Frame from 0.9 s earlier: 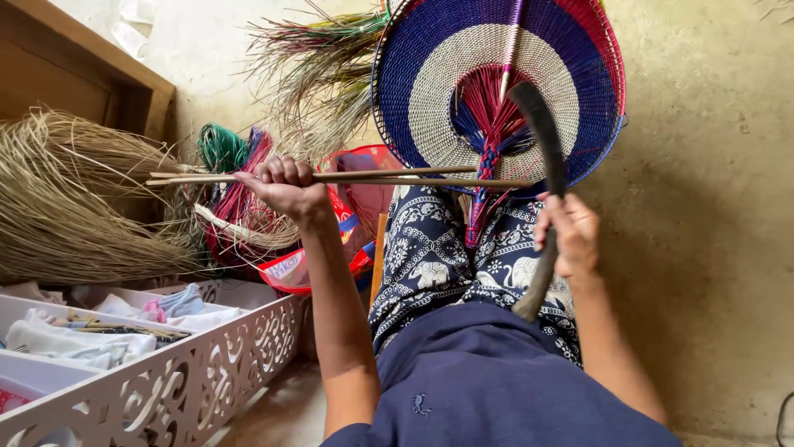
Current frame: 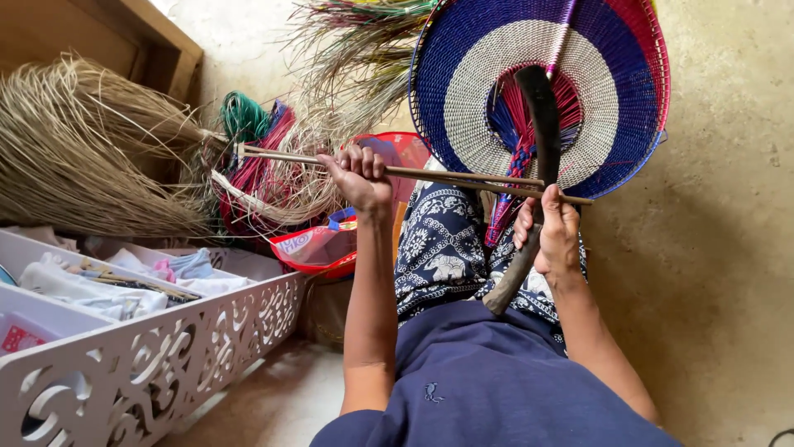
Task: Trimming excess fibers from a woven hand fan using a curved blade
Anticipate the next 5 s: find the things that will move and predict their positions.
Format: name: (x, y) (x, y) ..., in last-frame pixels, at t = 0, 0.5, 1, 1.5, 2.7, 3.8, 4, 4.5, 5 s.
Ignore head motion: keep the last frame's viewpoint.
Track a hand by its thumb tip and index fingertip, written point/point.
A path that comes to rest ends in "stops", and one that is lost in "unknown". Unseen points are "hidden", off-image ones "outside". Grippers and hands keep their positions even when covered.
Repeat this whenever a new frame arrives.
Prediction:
curved dark blade with wooden handle: (547, 186) (535, 185) (551, 177) (556, 161) (500, 182) (449, 201) (451, 201) (461, 220) (439, 257)
pair of long thin bamboo sticks: (409, 173) (421, 182) (415, 164) (263, 221) hidden hidden hidden hidden hidden
short bamboo stick piece: hidden hidden hidden (553, 187) (509, 203) (452, 234) (440, 236) (432, 241) (428, 243)
left hand: (312, 155)/(340, 165) (323, 162)/(345, 172) (318, 145)/(343, 152) (278, 215)/(317, 215) (367, 279)/(367, 273) (454, 254)/(447, 237) (442, 252)/(446, 234) (432, 254)/(444, 238) (404, 254)/(411, 271)
right hand: (556, 185)/(530, 204) (553, 186)/(521, 211) (561, 185)/(530, 202) (554, 181)/(535, 191) (494, 208)/(503, 212) (451, 227)/(460, 227) (455, 219)/(457, 218) (483, 216)/(460, 239) (424, 266)/(454, 263)

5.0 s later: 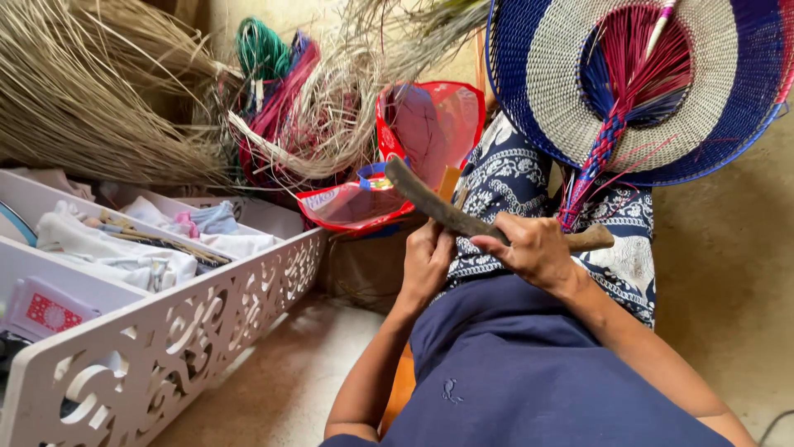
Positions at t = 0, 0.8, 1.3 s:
curved dark blade with wooden handle: (490, 232) (516, 199) (534, 210)
short bamboo stick piece: (479, 217) (474, 221) (510, 230)
left hand: (452, 227)/(458, 246) (471, 238)/(485, 251) (501, 247)/(515, 269)
right hand: (474, 242)/(504, 240) (516, 206)/(509, 224) (496, 229)/(527, 240)

